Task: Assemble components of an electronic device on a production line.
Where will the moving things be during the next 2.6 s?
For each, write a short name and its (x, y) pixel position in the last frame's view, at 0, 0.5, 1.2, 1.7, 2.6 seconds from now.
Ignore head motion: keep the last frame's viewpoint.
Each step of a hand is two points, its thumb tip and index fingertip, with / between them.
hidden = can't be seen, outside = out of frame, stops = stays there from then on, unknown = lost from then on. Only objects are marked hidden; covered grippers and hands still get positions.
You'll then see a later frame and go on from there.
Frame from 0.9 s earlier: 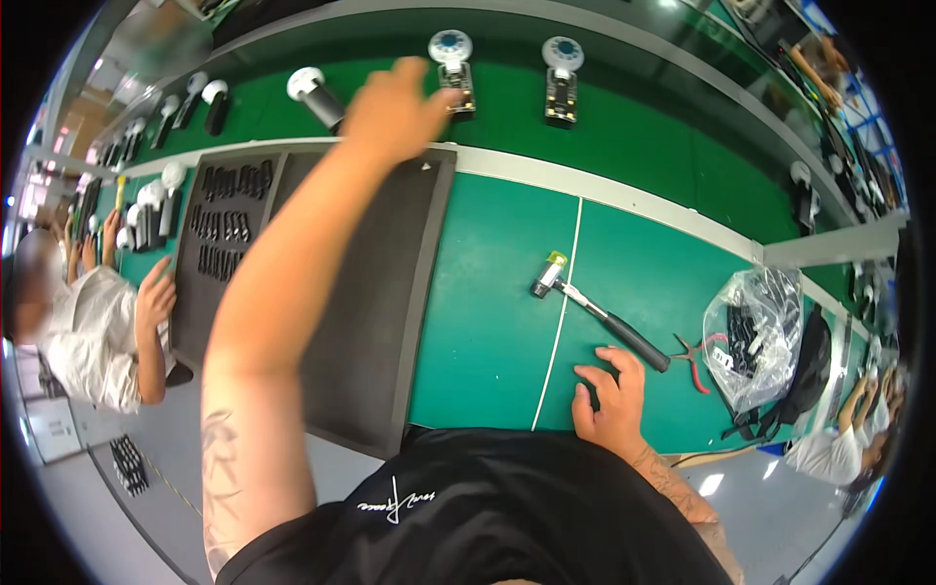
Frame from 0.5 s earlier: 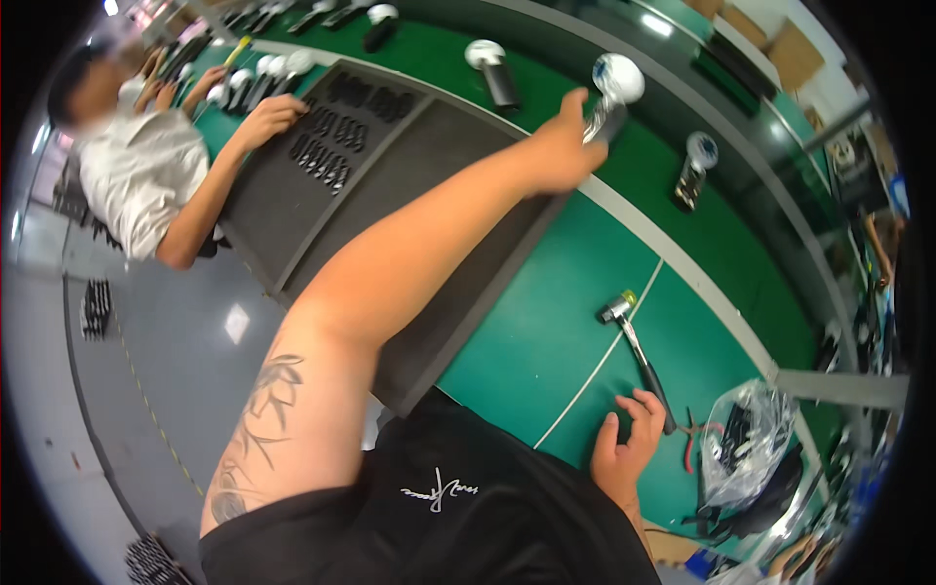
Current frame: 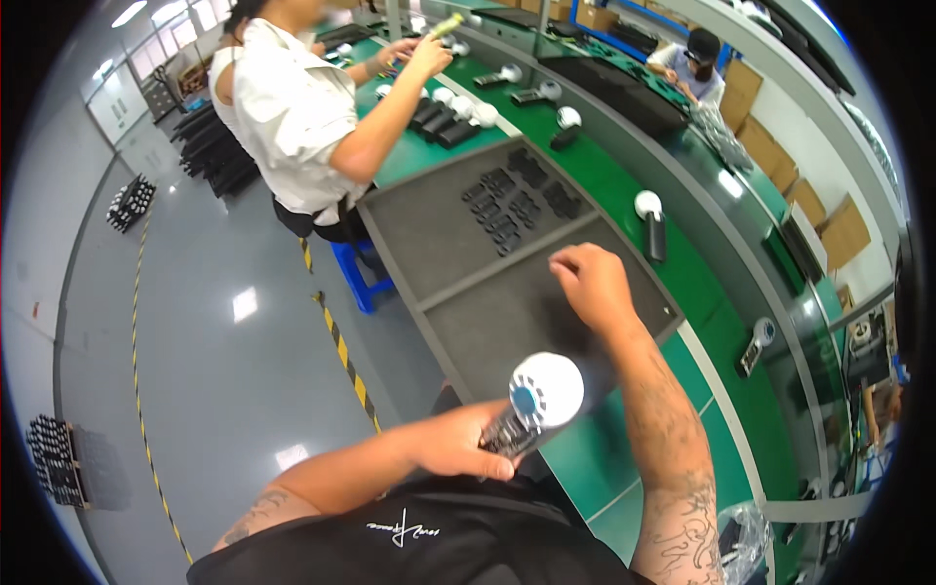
white-headed device with open black handle: (531, 409) (424, 402) (458, 404) (672, 373) (725, 420)
small black plastic part: hidden hidden hidden (652, 454) (712, 471)
left hand: (508, 478)/(524, 447) (425, 461)/(433, 424) (456, 464)/(470, 421) (645, 431)/(655, 375) (679, 487)/(709, 419)
right hand: (560, 275)/(558, 266) (506, 248)/(532, 229) (550, 236)/(552, 232) (645, 469)/(651, 450) (715, 481)/(730, 450)

